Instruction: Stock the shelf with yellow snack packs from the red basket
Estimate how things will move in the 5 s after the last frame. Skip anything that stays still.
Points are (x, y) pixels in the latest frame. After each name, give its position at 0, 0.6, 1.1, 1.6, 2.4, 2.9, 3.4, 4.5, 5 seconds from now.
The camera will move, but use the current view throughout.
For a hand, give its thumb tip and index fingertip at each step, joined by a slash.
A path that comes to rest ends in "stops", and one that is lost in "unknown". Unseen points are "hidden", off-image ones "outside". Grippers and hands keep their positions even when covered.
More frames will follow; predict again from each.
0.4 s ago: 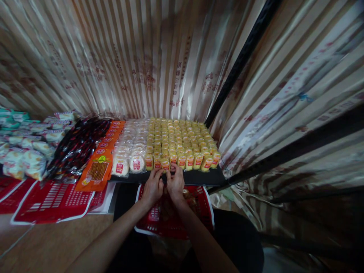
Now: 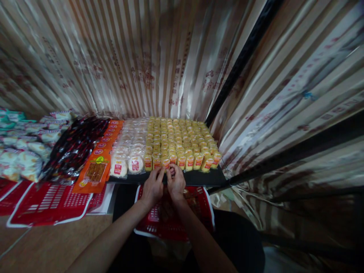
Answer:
yellow snack pack: hidden hidden hidden hidden hidden hidden (159, 196) (175, 179) (174, 166)
left hand: (158, 181)/(164, 168) (159, 179)/(166, 168) (160, 179)/(166, 169) (162, 201)/(166, 193) (152, 196)/(153, 192) (153, 193)/(154, 195) (156, 199)/(156, 199) (172, 187)/(172, 180) (171, 183)/(175, 171)
right hand: (169, 170)/(169, 167) (173, 170)/(173, 162) (172, 171)/(172, 163) (168, 196)/(164, 195) unknown

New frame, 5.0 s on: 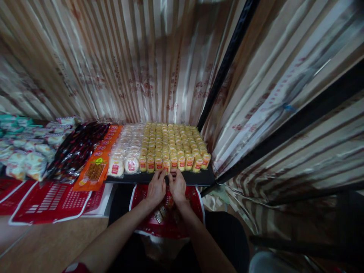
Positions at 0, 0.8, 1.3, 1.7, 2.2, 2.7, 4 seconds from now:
right hand: (171, 173)/(170, 172) (171, 171)/(168, 170) (171, 171)/(169, 169) (173, 171)/(170, 167) (176, 174)/(175, 165) (176, 176)/(172, 168) (174, 202)/(170, 201)

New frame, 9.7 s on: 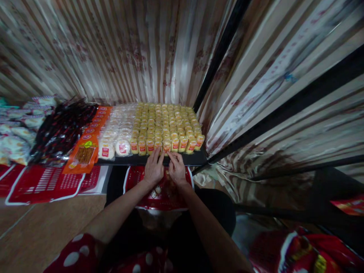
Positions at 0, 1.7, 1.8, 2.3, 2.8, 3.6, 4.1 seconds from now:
yellow snack pack: hidden (157, 182) (159, 181) (166, 180) (179, 158) (176, 148) (175, 147)
left hand: (161, 165)/(164, 152) (159, 187)/(160, 184) (159, 187)/(160, 184) (167, 186)/(167, 180) (169, 172)/(173, 162) (171, 170)/(177, 157) (170, 168)/(177, 155)

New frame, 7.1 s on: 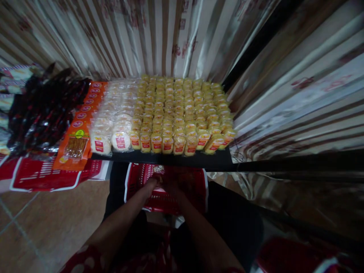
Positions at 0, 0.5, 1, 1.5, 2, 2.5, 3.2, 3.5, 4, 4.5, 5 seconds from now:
yellow snack pack: hidden (164, 180) (177, 187) (201, 184) (206, 162) (209, 152) (206, 147) stops
left hand: (160, 179)/(163, 179) (162, 180)/(163, 175) (176, 189)/(170, 182) (188, 184)/(187, 169) (200, 168)/(200, 158) (190, 171)/(201, 157) (187, 171)/(201, 159) (195, 169)/(206, 159) (194, 165)/(204, 156) stops

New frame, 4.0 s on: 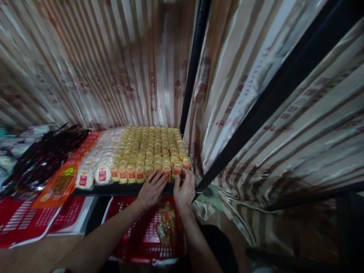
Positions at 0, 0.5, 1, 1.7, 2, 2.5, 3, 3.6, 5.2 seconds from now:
left hand: (162, 190)/(169, 180) (163, 190)/(169, 181) (163, 189)/(169, 179) (163, 189)/(169, 179) (160, 188)/(168, 178) (177, 159)/(181, 154) (174, 154)/(175, 153) (174, 154)/(175, 151) (191, 148)/(187, 149)
right hand: (179, 176)/(181, 169) (178, 175)/(176, 167) (178, 176)/(175, 166) (175, 175)/(174, 166) stops

